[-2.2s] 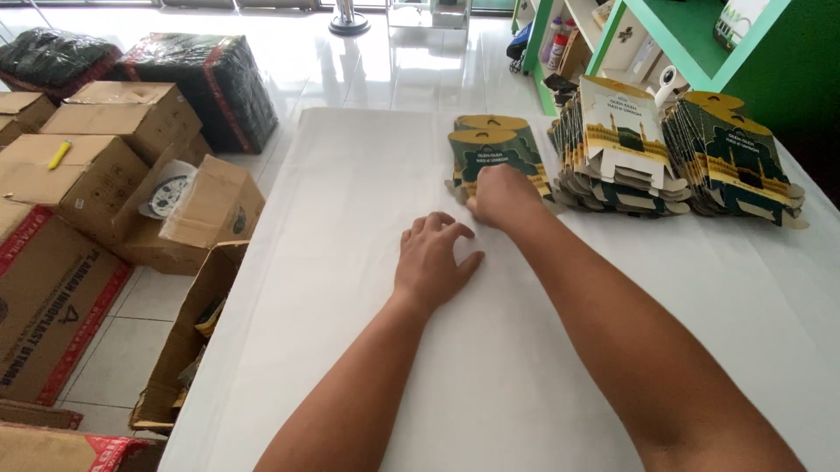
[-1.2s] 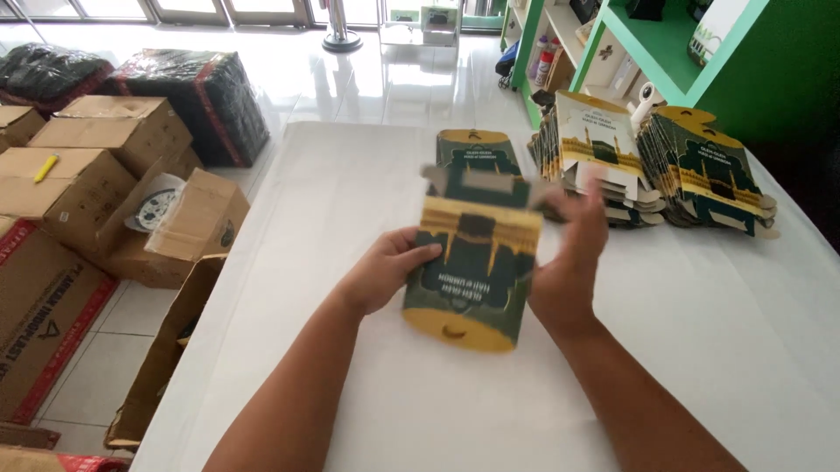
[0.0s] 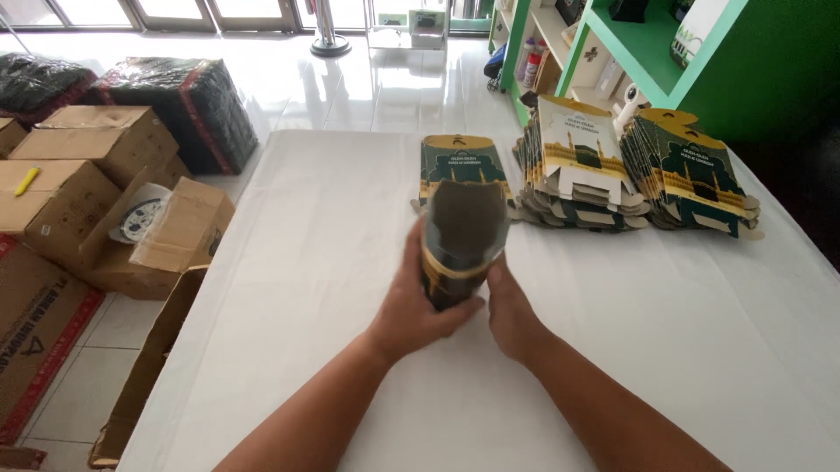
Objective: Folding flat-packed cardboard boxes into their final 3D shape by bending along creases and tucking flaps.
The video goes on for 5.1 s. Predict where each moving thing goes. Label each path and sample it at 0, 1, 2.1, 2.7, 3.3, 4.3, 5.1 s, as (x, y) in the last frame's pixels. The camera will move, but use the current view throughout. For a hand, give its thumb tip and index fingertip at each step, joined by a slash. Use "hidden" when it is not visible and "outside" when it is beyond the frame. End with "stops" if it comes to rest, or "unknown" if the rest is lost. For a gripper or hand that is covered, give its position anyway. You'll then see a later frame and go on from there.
green and gold cardboard gift box: (462, 246) (462, 267) (453, 254) (457, 251) (459, 255) (471, 238) (455, 252)
left hand: (486, 306)/(434, 207) (436, 275)/(450, 263) (457, 296)/(464, 252) (448, 281)/(448, 249) (453, 281)/(461, 273) (440, 257)/(431, 221) (455, 286)/(447, 237)
right hand: (494, 261)/(473, 220) (485, 271)/(460, 263) (451, 299)/(468, 259) (460, 287)/(464, 266) (464, 289)/(471, 274) (497, 253)/(505, 238) (471, 289)/(473, 283)

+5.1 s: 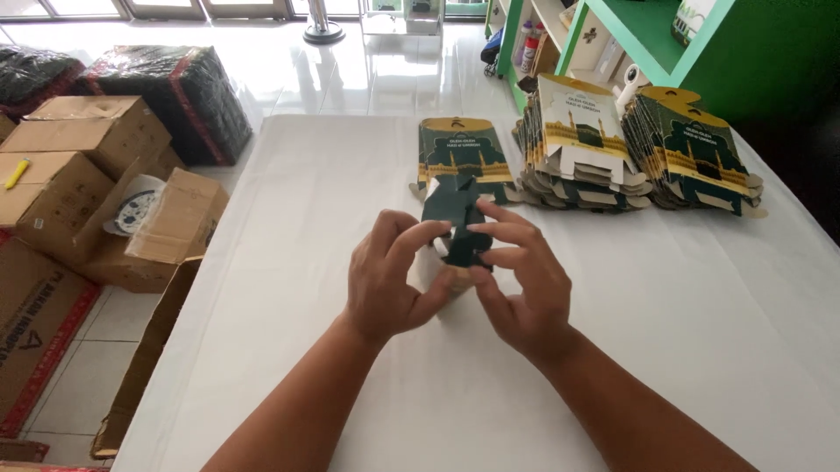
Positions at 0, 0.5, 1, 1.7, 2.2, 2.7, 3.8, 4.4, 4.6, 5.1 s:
green and gold cardboard gift box: (455, 233) (457, 231) (459, 230) (459, 223) (479, 242) (481, 244) (457, 239) (457, 225) (461, 222) (448, 229)
left hand: (456, 269)/(447, 218) (457, 271)/(452, 241) (458, 270)/(455, 262) (445, 246)/(422, 223) (462, 264)/(442, 251) (467, 270)/(438, 269) (472, 262)/(464, 248) (461, 260)/(442, 219) (446, 246)/(432, 216) (472, 297)/(444, 207)
right hand: (472, 271)/(474, 265) (474, 264)/(477, 260) (464, 266)/(472, 257) (530, 255)/(529, 230) (464, 252)/(473, 248) (468, 257)/(480, 255) (471, 252)/(470, 230) (485, 248)/(488, 216) (493, 245)/(498, 211) (486, 275)/(465, 234)

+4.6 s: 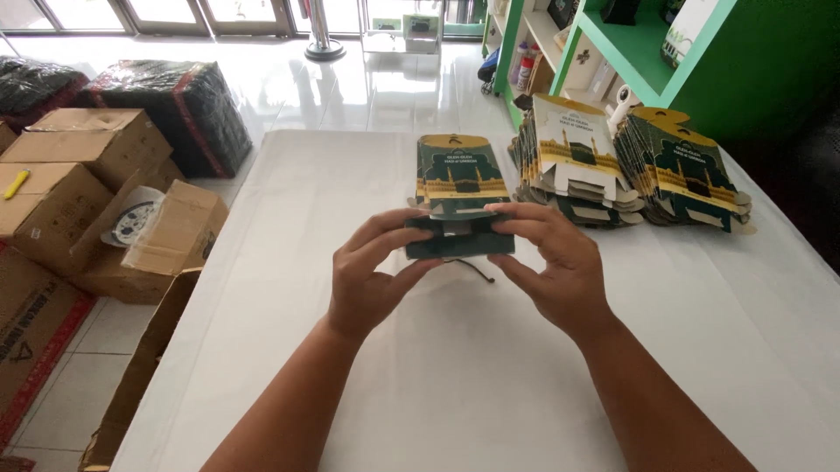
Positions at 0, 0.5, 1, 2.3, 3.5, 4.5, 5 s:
green and gold cardboard gift box: (459, 236) (446, 243) (476, 273) (465, 253) (464, 258) (464, 229) (451, 252)
left hand: (444, 260)/(431, 230) (470, 310)/(443, 221) (481, 334)/(475, 293) (484, 307)/(453, 261) (469, 307)/(440, 250) (457, 256)/(404, 192) (473, 290)/(424, 201)
right hand: (490, 259)/(495, 225) (483, 289)/(463, 248) (501, 258)/(497, 233) (439, 309)/(495, 208) (467, 291)/(487, 250) (507, 232)/(531, 211) (562, 228)/(551, 226)

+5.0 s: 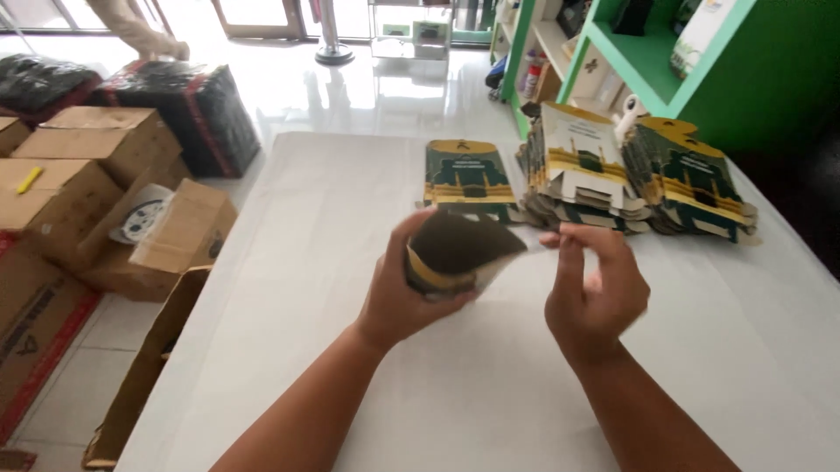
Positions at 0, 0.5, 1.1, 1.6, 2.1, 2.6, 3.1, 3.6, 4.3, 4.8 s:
green and gold cardboard gift box: (459, 256) (462, 257) (452, 268) (453, 268) (457, 267) (460, 275) (472, 280) (463, 277) (372, 231) (130, 308)
left hand: (480, 294)/(433, 205) (490, 310)/(444, 213) (406, 242)/(442, 242) (407, 236)/(440, 239) (423, 250)/(418, 230) (403, 226)/(432, 251) (486, 292)/(453, 277) (468, 277)/(445, 270) (357, 283)/(320, 218) (36, 295)/(7, 306)
right hand: (570, 234)/(559, 232) (506, 266)/(501, 248) (483, 278)/(488, 244) (485, 275)/(494, 238) (477, 276)/(492, 232) (523, 264)/(501, 268) (481, 267)/(500, 258) (521, 257)/(490, 257) (466, 274)/(462, 278) (477, 271)/(472, 279)

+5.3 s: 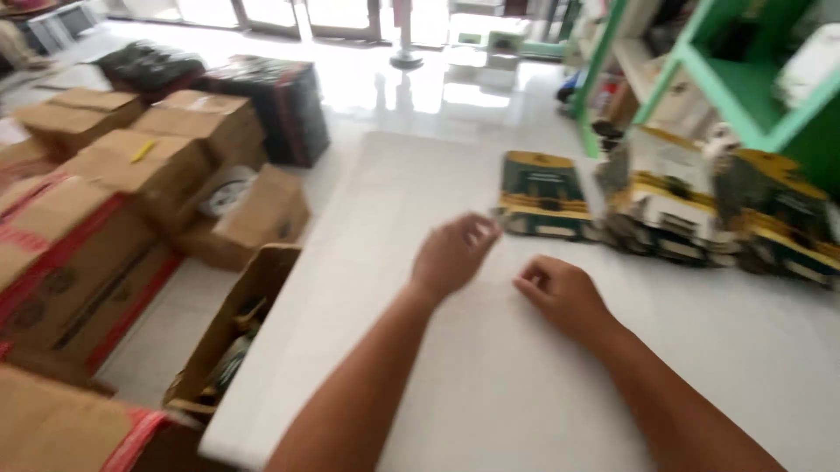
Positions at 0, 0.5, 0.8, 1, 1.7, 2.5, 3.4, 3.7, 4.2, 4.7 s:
green and gold cardboard gift box: (543, 195) (544, 191) (551, 189) (549, 191) (531, 244) (566, 250) (571, 255) (566, 256) (576, 259) (570, 264)
left hand: (497, 234)/(490, 224) (519, 271)/(515, 263) (518, 267)/(516, 261) (515, 262)/(510, 257) (428, 208)/(500, 231) (557, 279)/(541, 231) (594, 339)/(556, 218) (574, 303)/(530, 212) (582, 312)/(542, 224) (569, 303)/(504, 199)
right hand: (517, 281)/(525, 280) (528, 233)/(534, 232) (553, 188)/(558, 205) (522, 233)/(534, 201) (608, 244)/(592, 242) (586, 273)/(589, 231) (574, 291)/(555, 246) (602, 278)/(674, 220) (619, 269)/(632, 263) (589, 272)/(593, 250)

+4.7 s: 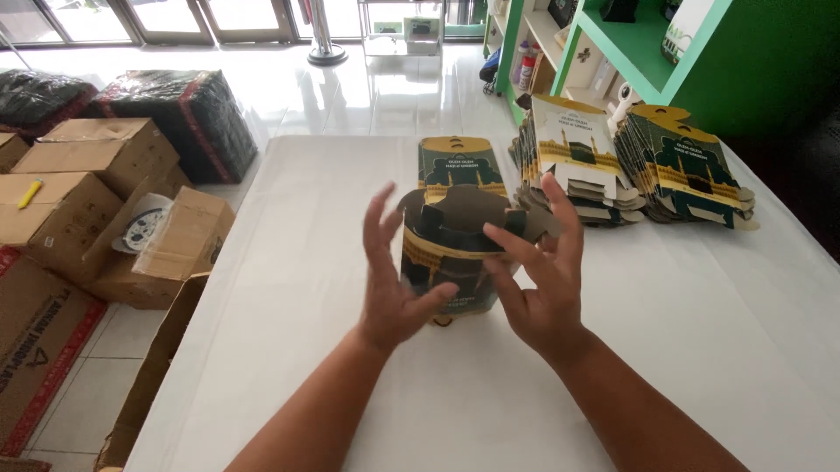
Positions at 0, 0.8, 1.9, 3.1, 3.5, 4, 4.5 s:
green and gold cardboard gift box: (455, 256) (454, 259) (464, 248) (459, 249) (473, 234) (465, 245) (458, 246)
left hand: (466, 295)/(382, 197) (423, 265)/(441, 252) (453, 279)/(457, 254) (447, 301)/(446, 250) (447, 265)/(441, 219) (469, 303)/(465, 264) (455, 280)/(456, 262)
right hand: (488, 256)/(486, 234) (498, 257)/(486, 243) (475, 286)/(495, 249) (457, 332)/(486, 275) (511, 239)/(516, 218) (471, 289)/(471, 265) (472, 279)/(474, 273)

